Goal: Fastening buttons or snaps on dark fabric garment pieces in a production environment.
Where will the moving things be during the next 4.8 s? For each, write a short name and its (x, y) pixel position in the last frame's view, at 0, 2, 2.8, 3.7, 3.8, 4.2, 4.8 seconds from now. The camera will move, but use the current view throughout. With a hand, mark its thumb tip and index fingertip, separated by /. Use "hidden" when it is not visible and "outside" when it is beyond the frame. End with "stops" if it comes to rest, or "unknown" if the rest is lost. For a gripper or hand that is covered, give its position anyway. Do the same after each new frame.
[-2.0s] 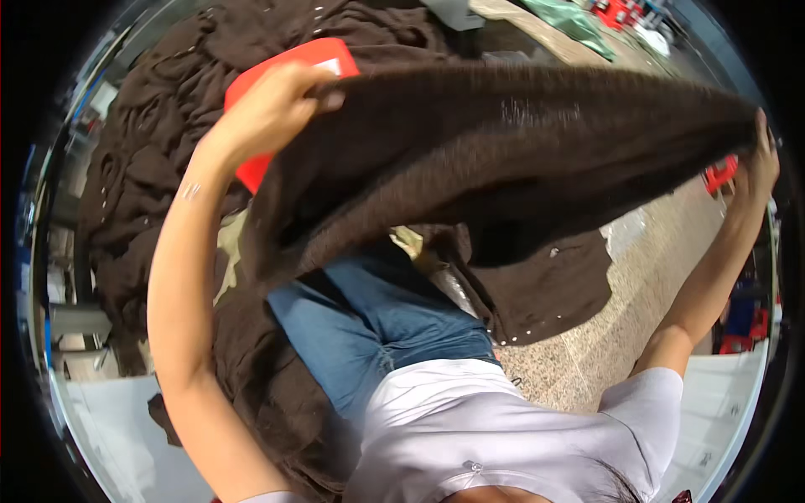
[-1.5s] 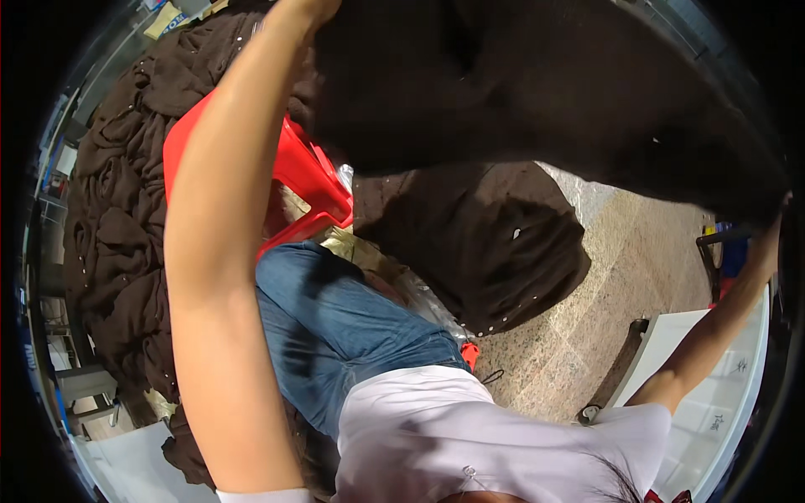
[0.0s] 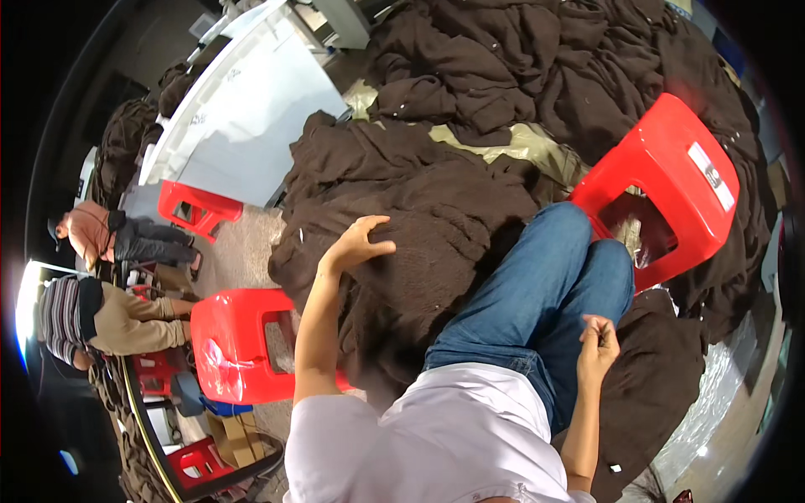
brown knit cardigan: (409, 245) (477, 268) (428, 216) (553, 259) (563, 233) (604, 263) (533, 244)
small metal thread snips: (595, 332) (669, 339) (595, 341) (632, 322) (647, 329) (711, 359) (580, 333)
left hand: (390, 246)/(382, 216) (367, 221)/(352, 219) (431, 148)/(430, 137) (491, 189)/(501, 179) (513, 125)/(525, 119) (529, 207)/(527, 199) (495, 268)/(495, 274)
right hand: (591, 321)/(584, 321) (654, 329)/(656, 320) (585, 333)/(586, 323) (623, 324)/(640, 307) (662, 307)/(674, 301) (702, 354)/(711, 358) (577, 318)/(583, 308)

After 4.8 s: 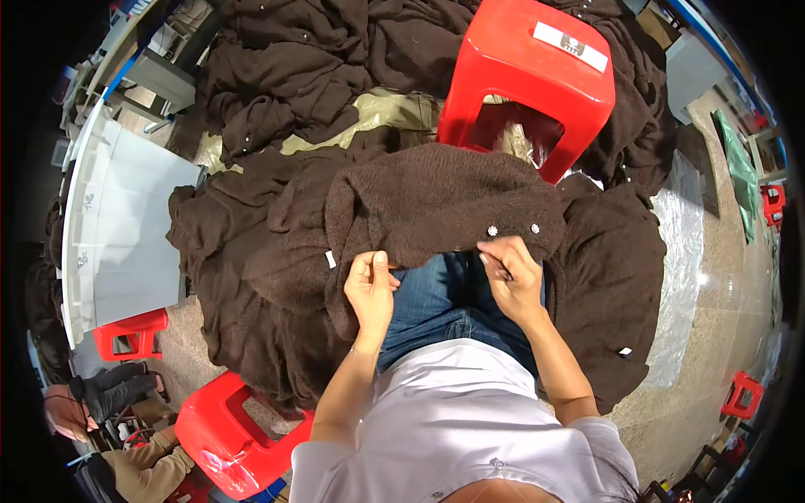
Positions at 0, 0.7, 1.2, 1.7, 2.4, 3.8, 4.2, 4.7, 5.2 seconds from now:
brown knit cardigan: (409, 207) (468, 142) (436, 198) (436, 216) (416, 220) (425, 222) (428, 220) (434, 217) (440, 213)
small metal thread snips: (499, 269) (563, 205) (543, 267) (521, 300) (483, 319) (397, 280) (400, 278) (479, 266) (501, 286)
left hand: (382, 252)/(387, 257) (404, 78)/(369, 53) (374, 196)/(372, 193) (388, 234)/(380, 215) (402, 268)/(390, 245) (381, 271)/(381, 271) (384, 272)/(381, 274) (336, 271)/(335, 273) (428, 285)/(411, 271)
right hand: (488, 256)/(487, 244) (568, 210)/(570, 193) (547, 271)/(544, 257) (519, 311)/(522, 288) (472, 318)/(474, 309) (403, 271)/(399, 303) (403, 271)/(401, 300) (493, 258)/(464, 280) (516, 274)/(489, 292)

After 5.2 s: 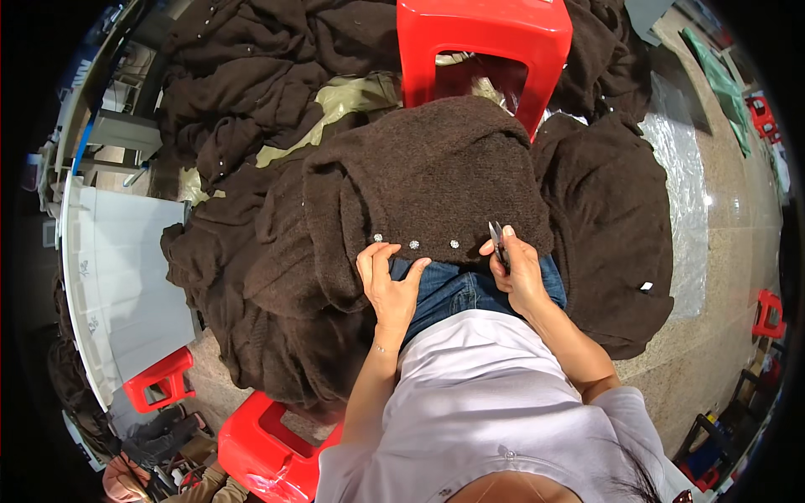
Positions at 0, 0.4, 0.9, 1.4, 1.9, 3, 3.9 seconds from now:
brown knit cardigan: (415, 182) (415, 180) (417, 182) (424, 178) (437, 176) (444, 174) (453, 179)
small metal thread snips: (498, 243) (444, 255) (417, 262) (421, 260) (514, 239) (451, 257) (547, 242)
left hand: (422, 258)/(400, 249) (407, 255)/(404, 254) (400, 256)/(403, 255) (399, 256)/(402, 256) (441, 254)/(438, 249) (439, 254)/(440, 256) (491, 263)/(478, 248)
right hand: (510, 227)/(487, 252) (451, 244)/(447, 276) (419, 253)/(427, 283) (425, 249)/(432, 278) (526, 223)/(503, 251) (458, 253)/(460, 284) (558, 228)/(536, 250)

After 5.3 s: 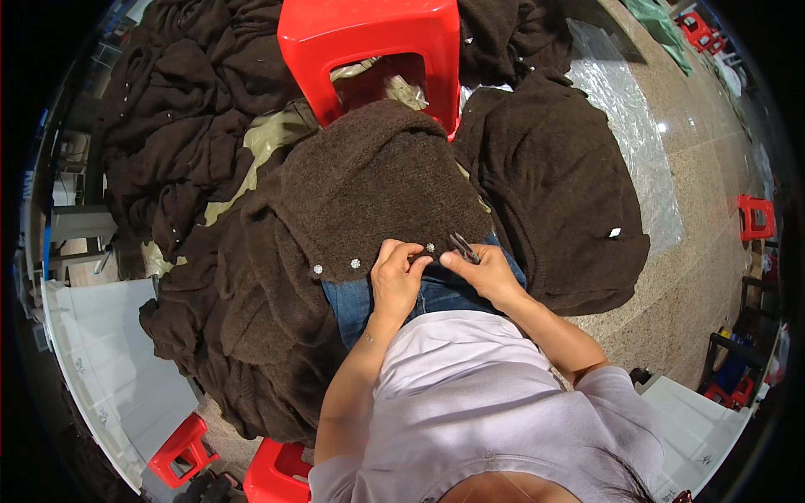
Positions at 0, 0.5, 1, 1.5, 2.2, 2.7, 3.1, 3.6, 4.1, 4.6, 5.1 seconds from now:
brown knit cardigan: (371, 195) (368, 193) (370, 194) (366, 196) (365, 195) (366, 195) (368, 193) (367, 193) (369, 196) (375, 187) (350, 169)
small metal thread snips: (463, 248) (466, 246) (467, 246) (468, 233) (472, 230) (473, 229) (475, 228) (474, 231) (502, 237) (324, 275) hidden
left hand: (420, 254)/(418, 250) (415, 245)/(417, 235) (424, 241)/(426, 236) (417, 240)/(418, 234) (437, 259)/(430, 241) (439, 250)/(433, 244) (409, 236)/(407, 236) (424, 246)/(423, 244) (320, 254)/(319, 252) (287, 202)/(274, 182) (290, 221)/(284, 204)
right hand: (446, 251)/(449, 267) (451, 253)/(451, 266) (450, 253)/(452, 268) (449, 240)/(469, 261) (455, 240)/(466, 254) (455, 237)/(465, 253) (455, 237)/(471, 255) (453, 244)/(471, 258) (490, 238)/(482, 261) (334, 289)/(325, 242) (521, 177)/(526, 154)

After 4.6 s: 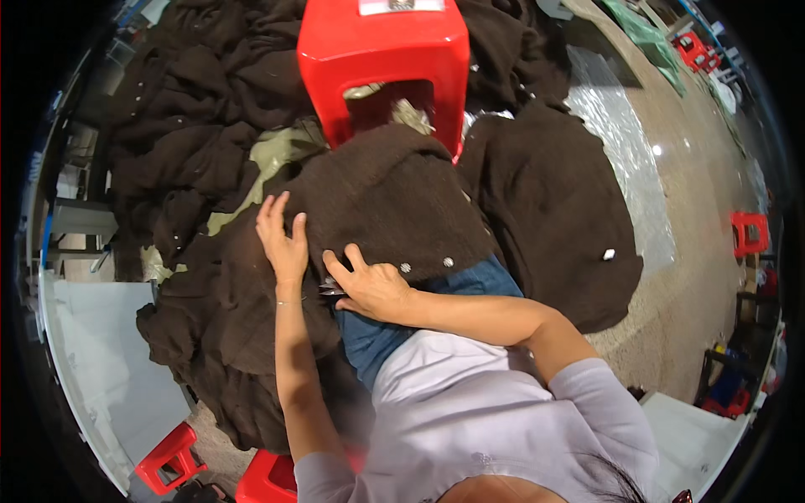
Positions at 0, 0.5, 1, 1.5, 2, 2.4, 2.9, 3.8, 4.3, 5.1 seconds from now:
brown knit cardigan: (384, 207) (258, 195) (523, 156) (680, 139) (630, 213) (513, 244) stops
brown knit cardigan: hidden hidden hidden hidden hidden hidden (258, 316) (291, 286) (396, 217) (398, 188)
small metal thread snips: (332, 289) hidden hidden hidden (579, 345) (530, 282) (399, 262) (360, 264) hidden hidden
left hand: (299, 216)/(287, 196) (299, 235)/(294, 219) (323, 125)/(330, 110) unknown
right hand: (341, 303)/(335, 257) (522, 202)/(528, 182) (748, 168)/(749, 163) unknown

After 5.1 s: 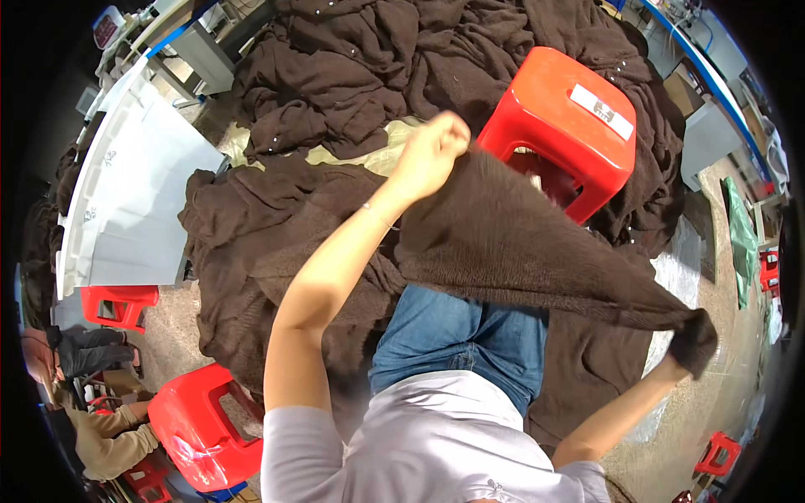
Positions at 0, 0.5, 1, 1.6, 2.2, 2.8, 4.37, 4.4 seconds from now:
brown knit cardigan: (516, 251) (486, 251) (522, 170) (493, 234) (416, 217) (500, 231) (491, 236) (491, 236)
small metal thread snips: hidden (629, 313) (514, 320) (622, 274) (573, 279) hidden (491, 334) (490, 334)
left hand: (460, 148)/(463, 140) (409, 266)/(412, 251) (501, 98)/(524, 58) (418, 245)/(407, 200) (274, 108)/(313, 110) (333, 105)/(341, 111) (438, 311)/(433, 304) (438, 310)/(433, 303)
right hand: (688, 320)/(689, 321) (625, 306)/(628, 303) (443, 321)/(492, 262) (616, 258)/(613, 270) (553, 280)/(558, 288) (684, 229)/(684, 232) (480, 325)/(479, 320) (478, 325)/(477, 320)

